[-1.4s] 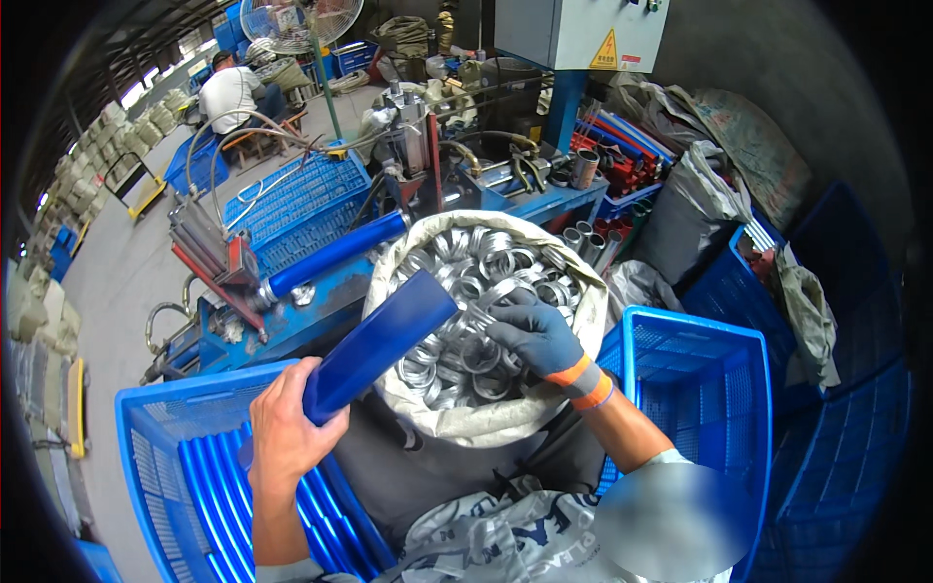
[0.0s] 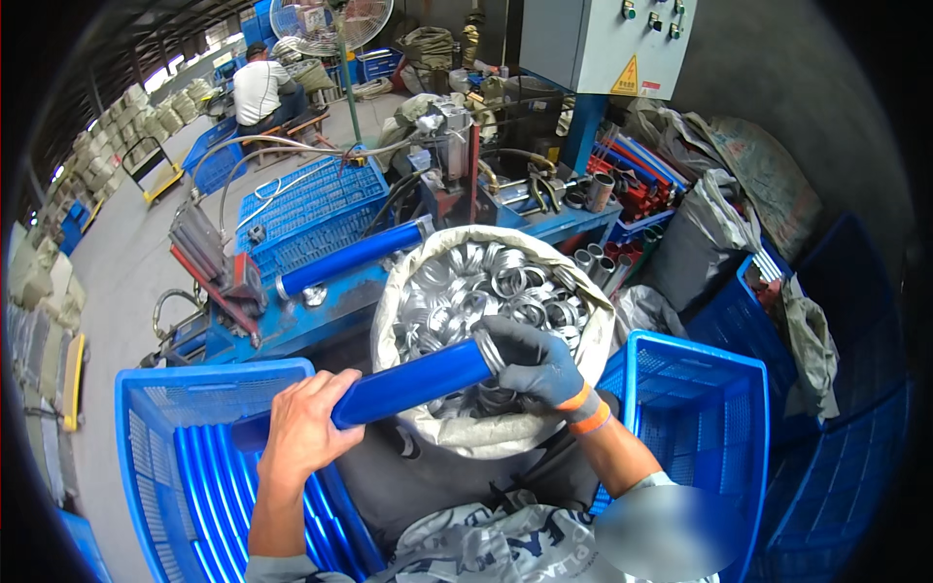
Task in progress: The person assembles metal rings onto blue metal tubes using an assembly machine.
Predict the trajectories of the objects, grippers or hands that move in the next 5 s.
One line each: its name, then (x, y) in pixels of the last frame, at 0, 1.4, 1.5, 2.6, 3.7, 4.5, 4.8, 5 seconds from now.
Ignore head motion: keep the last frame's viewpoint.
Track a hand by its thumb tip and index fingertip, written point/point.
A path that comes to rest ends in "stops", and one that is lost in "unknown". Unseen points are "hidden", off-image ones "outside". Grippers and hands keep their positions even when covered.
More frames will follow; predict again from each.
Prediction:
blue metal tube: (353, 257) (353, 257) (353, 257) (353, 257) (332, 262) (613, 84) (721, 185) (770, 310)
blue metal tube: (372, 398) (321, 377) (282, 376) (355, 390) (232, 437) (308, 240) (329, 245) (324, 250)
silver metal ring: (488, 351) (319, 282) (214, 259) (191, 412) (172, 493) (239, 268) (261, 271) (258, 276)
silver metal ring: hidden (486, 337) (490, 334) (478, 363) (282, 374) (411, 219) (417, 232) (411, 232)
left hand: (358, 424)/(356, 376) (340, 421)/(312, 379) (320, 425)/(291, 377) (308, 404)/(314, 367) (233, 466)/(243, 445) (332, 245)/(334, 251) (343, 249)/(351, 263) (336, 250)/(346, 264)
right hand: (499, 382)/(487, 322) (515, 338)/(492, 334) (518, 338)/(494, 337) (490, 372)/(475, 333) (377, 244)/(376, 239) (547, 209)/(557, 183) (664, 302)/(664, 289) (697, 344)/(702, 332)

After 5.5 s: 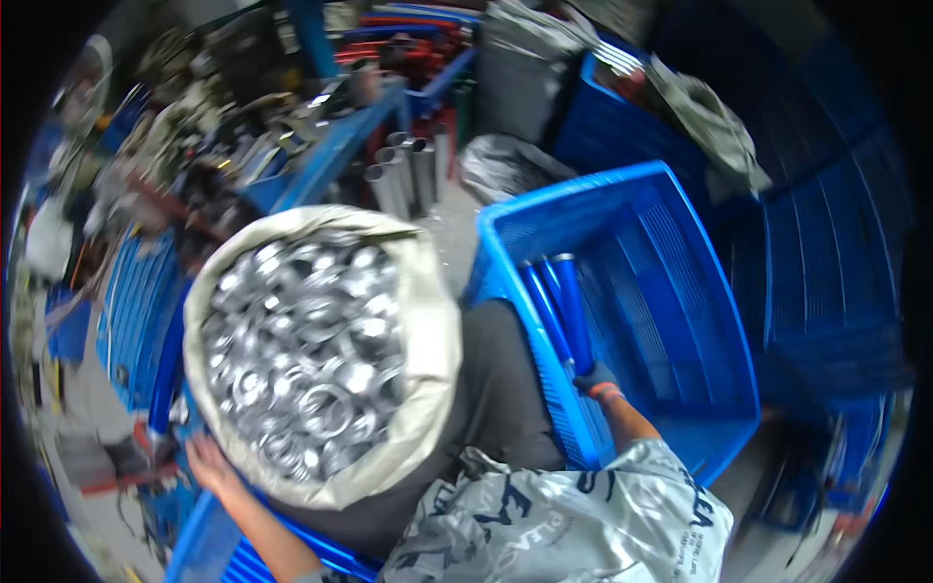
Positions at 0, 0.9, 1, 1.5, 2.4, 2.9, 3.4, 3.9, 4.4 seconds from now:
blue metal tube: hidden hidden hidden hidden (392, 567) (240, 526) (288, 532) (290, 522) (273, 511)
silver metal ring: hidden hidden hidden hidden hidden (327, 401) (339, 428) (339, 421) (290, 411)
left hand: (184, 445)/(190, 430) (282, 542)/(281, 544) (288, 543)/(288, 544) (381, 572)/(361, 578) (420, 579)/outside (273, 556)/(226, 546) (298, 556)/(254, 528) (300, 542)/(258, 514) (292, 542)/(241, 521)
right hand: (572, 374)/(584, 366) (563, 378)/(575, 367) (562, 381)/(572, 373) (582, 313)/(581, 321) (379, 383)/(347, 359) (361, 383)/(332, 397) (371, 459)/(316, 401) (367, 453)/(318, 389) (391, 413)/(368, 395)

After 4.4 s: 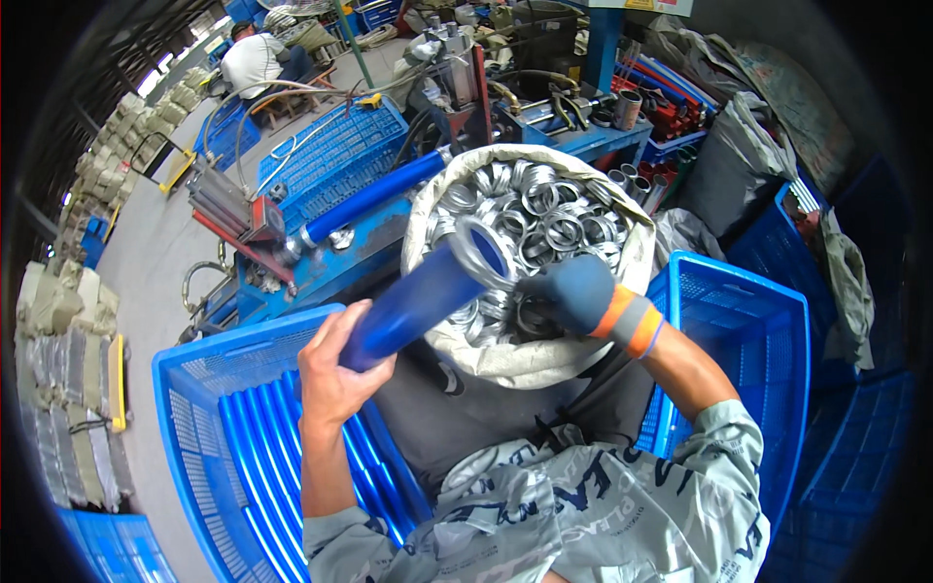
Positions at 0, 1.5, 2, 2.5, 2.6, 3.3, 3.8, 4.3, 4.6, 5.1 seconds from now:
blue metal tube: (373, 195) (373, 195) (373, 195) (364, 194) (342, 193) (687, 8) (793, 297) (661, 374) (684, 375) (681, 374)
blue metal tube: (397, 318) (364, 329) (312, 319) (269, 398) (262, 393) (348, 186) (357, 189) (360, 202) stops
silver metal ring: (305, 236) (305, 236) (305, 236) (300, 227) (277, 233) hidden hidden hidden hidden hidden
silver metal ring: (484, 254) (226, 376) (236, 388) (221, 461) (213, 459) (286, 239) (290, 239) hidden hidden hidden
silver metal ring: hidden (513, 286) (406, 257) (318, 337) (307, 331) (433, 152) (435, 158) hidden hidden hidden
left hand: (384, 354)/(362, 305) (327, 342)/(340, 308) (274, 358)/(296, 324) (256, 433)/(268, 415) (249, 428)/(261, 411) (348, 184)/(354, 194) (350, 197)/(362, 209) (329, 304)/(339, 304) (347, 341)/(348, 343) (365, 389)/(358, 391)
right hand: (541, 313)/(529, 293) (518, 309)/(512, 255) (415, 164)/(411, 150) (394, 184)/(386, 178) (376, 177)/(370, 171) (629, 128)/(635, 90) (731, 312)/(743, 297) (639, 416)/(654, 416) (670, 411)/(688, 410) (675, 401)/(685, 394)

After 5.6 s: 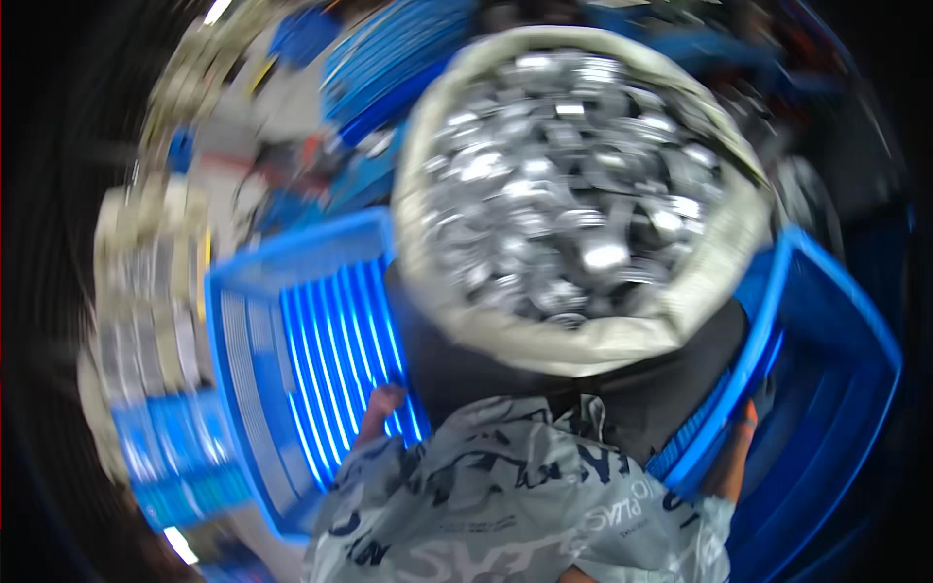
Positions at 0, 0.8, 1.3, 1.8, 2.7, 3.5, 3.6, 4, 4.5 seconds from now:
blue metal tube: hidden (417, 423) (400, 394) (351, 321) (342, 241) (332, 316) (335, 317) (332, 319) (205, 319)
silver metal ring: hidden hidden hidden hidden (557, 253) (494, 263) (467, 282) (459, 282) (91, 313)
silver metal ring: hidden hidden hidden hidden (615, 307) (540, 345) (537, 384) (526, 373) (516, 211)
left hand: (409, 394)/(408, 396) (419, 374)/(408, 374) (408, 355)/(401, 365) (396, 355)/(384, 349) (325, 322)/(285, 274) (306, 354)/(277, 308) (308, 354)/(282, 307) (310, 350)/(285, 304) (244, 343)/(239, 282)
right hand: (766, 372)/(771, 364) (616, 212)/(578, 138) (620, 184)/(611, 118) (619, 203)/(618, 167) (560, 212)/(509, 187) (487, 359)/(519, 151) (473, 384)/(483, 174) (462, 365)/(468, 200) (516, 220)/(514, 216)

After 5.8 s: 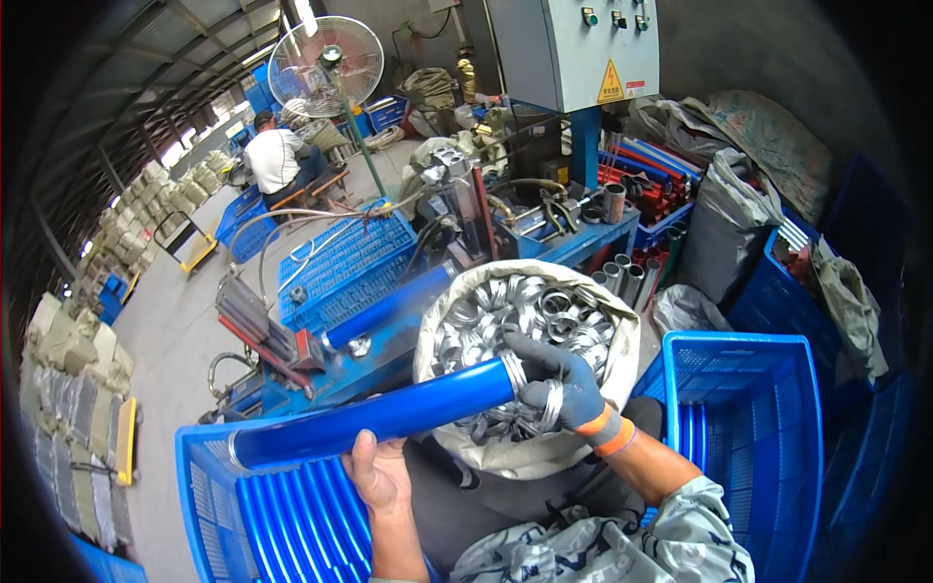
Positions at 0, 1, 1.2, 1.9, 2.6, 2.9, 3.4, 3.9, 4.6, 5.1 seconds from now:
blue metal tube: (388, 306) (388, 306) (380, 311) (394, 153) (638, 170) (791, 310) (708, 479) (713, 452) (709, 453) (714, 461)
blue metal tube: (376, 418) (286, 429) (287, 481) (297, 325) (361, 302) (372, 300) (387, 308) stops
silver metal ring: (327, 343) (327, 343) (330, 340) (365, 266) (519, 44) (681, 287) (719, 423) (711, 410) hidden hidden
silver metal ring: (450, 270) hidden hidden hidden (609, 330) (723, 363) hidden hidden hidden hidden
silver metal ring: (236, 450) (232, 479) (234, 525) (235, 377) (309, 341) (320, 337) hidden hidden hidden hidden
silver metal ring: (513, 375) (360, 386) (337, 430) (419, 282) (445, 278) (460, 274) hidden hidden hidden hidden
left hand: (364, 434)/(358, 400) (285, 458)/(298, 440) (286, 508)/(298, 494) (310, 361)/(316, 353) (375, 304)/(381, 315) (382, 302)/(389, 310) (350, 368)/(362, 367) (433, 381)/(432, 376) (440, 438)/(440, 429) (464, 459)/(466, 450)
right hand: (521, 396)/(509, 341) (397, 293)/(390, 276) (417, 288)/(415, 286) (431, 238)/(427, 207) (621, 284)/(627, 267) (734, 353)/(743, 334) (692, 522)/(706, 518) (723, 484)/(724, 483) (702, 489)/(710, 487) (706, 496)/(710, 498)

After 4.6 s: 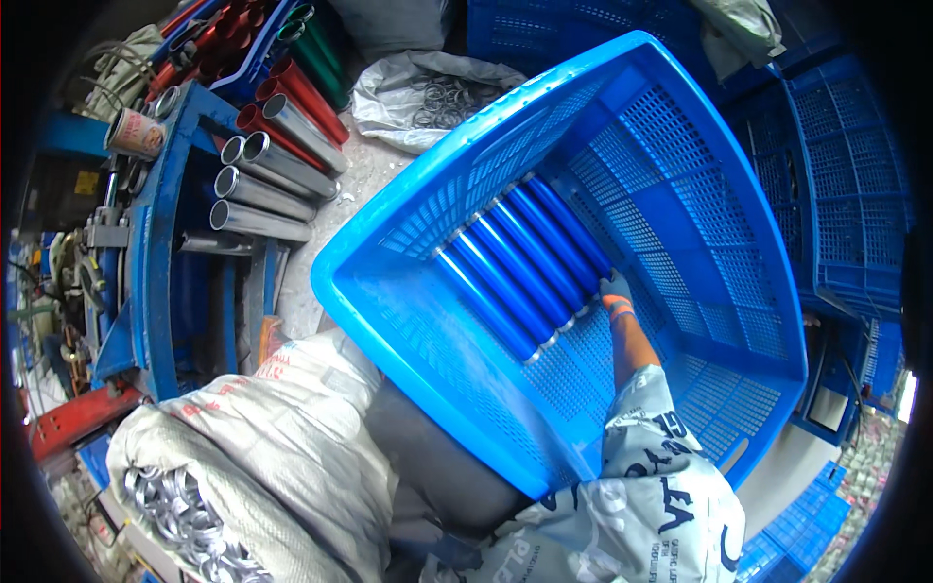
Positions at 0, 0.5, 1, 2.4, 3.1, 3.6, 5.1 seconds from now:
left hand: (317, 533)/(309, 520) (352, 509)/(345, 496) (427, 579)/(426, 577) outside outside outside outside
right hand: (606, 278)/(614, 265) (617, 279)/(622, 272) (613, 209)/(613, 192) outside/(228, 572) outside outside outside

